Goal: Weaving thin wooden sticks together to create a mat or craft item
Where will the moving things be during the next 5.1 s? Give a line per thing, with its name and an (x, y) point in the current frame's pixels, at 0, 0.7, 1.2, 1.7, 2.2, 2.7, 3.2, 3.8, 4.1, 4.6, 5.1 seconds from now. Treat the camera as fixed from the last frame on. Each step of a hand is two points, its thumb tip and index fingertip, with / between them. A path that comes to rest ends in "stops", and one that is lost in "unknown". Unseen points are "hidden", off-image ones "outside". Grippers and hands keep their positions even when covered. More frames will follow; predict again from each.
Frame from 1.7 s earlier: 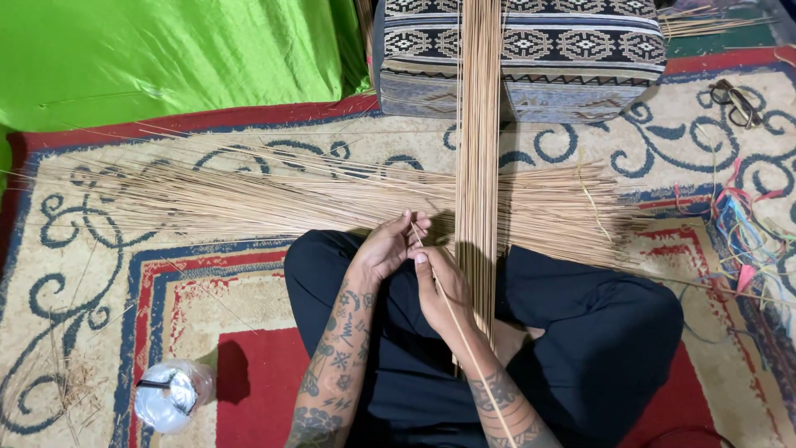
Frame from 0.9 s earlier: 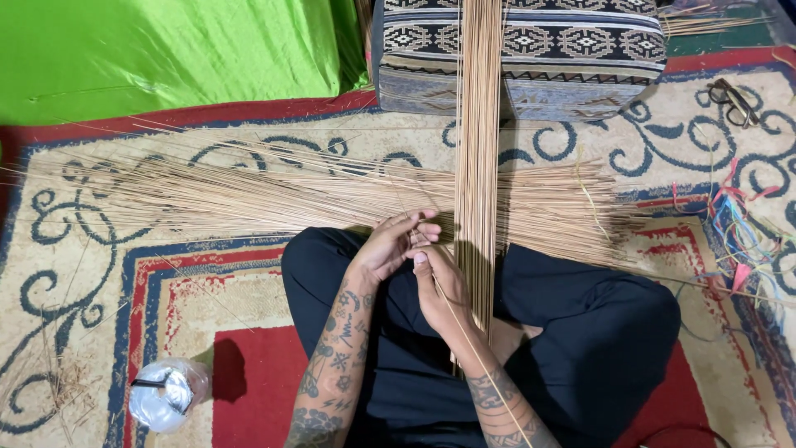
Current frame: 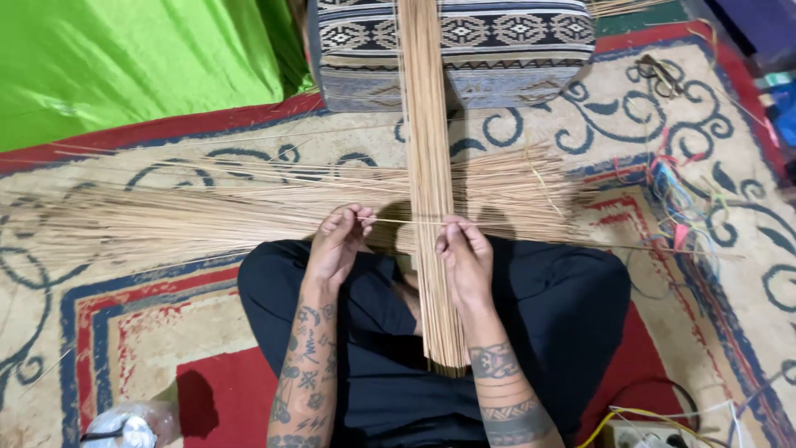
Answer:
single thin wooden stick: (510, 230) (518, 229) (520, 225) (506, 229) (492, 235) (504, 232) (492, 231) (472, 228) (471, 229) (448, 231) (425, 231)
left hand: (350, 211)/(359, 207) (354, 210)/(357, 202) (316, 204)/(320, 198) (328, 204)/(331, 198) (356, 207)/(359, 203) (353, 209)/(355, 203) (357, 223)/(358, 221) (372, 221)/(379, 217) (365, 222)/(371, 219) stops
right hand: (450, 226)/(446, 219) (477, 219)/(477, 220) (527, 218)/(527, 216) (490, 221)/(489, 224) (464, 227)/(463, 221) (484, 223)/(478, 223) (482, 226)/(479, 221) (471, 226)/(465, 222) (484, 228)/(485, 222) (494, 234)/(494, 234) (487, 237)/(489, 231)

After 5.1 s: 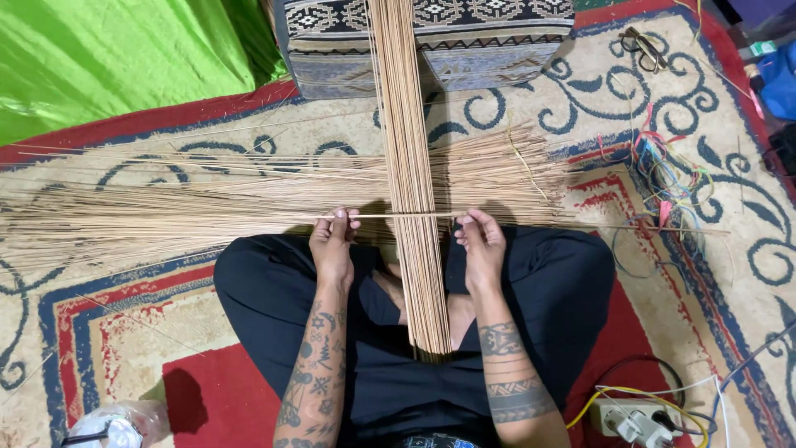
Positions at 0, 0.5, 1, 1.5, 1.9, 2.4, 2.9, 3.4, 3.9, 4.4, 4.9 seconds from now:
single thin wooden stick: (404, 215) (352, 224) (395, 212) (401, 248) (387, 180) (391, 194) (397, 238) (397, 195) (402, 196) (416, 202) (415, 200)
left hand: (342, 212)/(345, 209) (387, 227)/(376, 261) (379, 213)/(379, 213) (397, 245)/(394, 250) (375, 181)/(373, 184) (378, 189)/(376, 196) (389, 235)/(389, 237) (386, 192)/(372, 206) (421, 217)/(413, 176) (439, 241)/(431, 194) (439, 237)/(429, 192)
right hand: (467, 219)/(469, 213) (453, 211)/(451, 204) (434, 218)/(431, 213) (442, 252)/(445, 254) (434, 178)/(434, 181) (445, 193)/(443, 198) (453, 239)/(453, 248) (491, 183)/(494, 184) (438, 202)/(442, 206) (451, 197)/(453, 199) (453, 195)/(459, 195)

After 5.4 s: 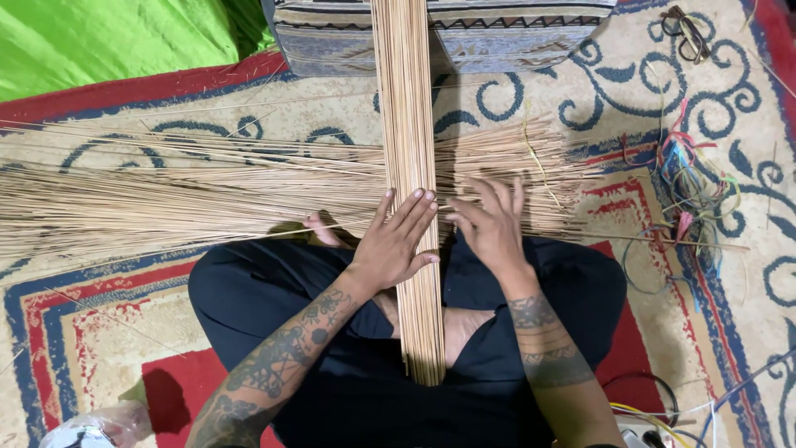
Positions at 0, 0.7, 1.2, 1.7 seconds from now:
single thin wooden stick: (417, 210) (415, 211) (480, 202) (557, 145)
left hand: (443, 258)/(436, 204) (441, 260)/(437, 204) (405, 211)/(385, 171) (369, 206)/(353, 174)
right hand: (451, 217)/(449, 202) (470, 208)/(472, 202) (498, 203)/(492, 199) (536, 169)/(543, 166)

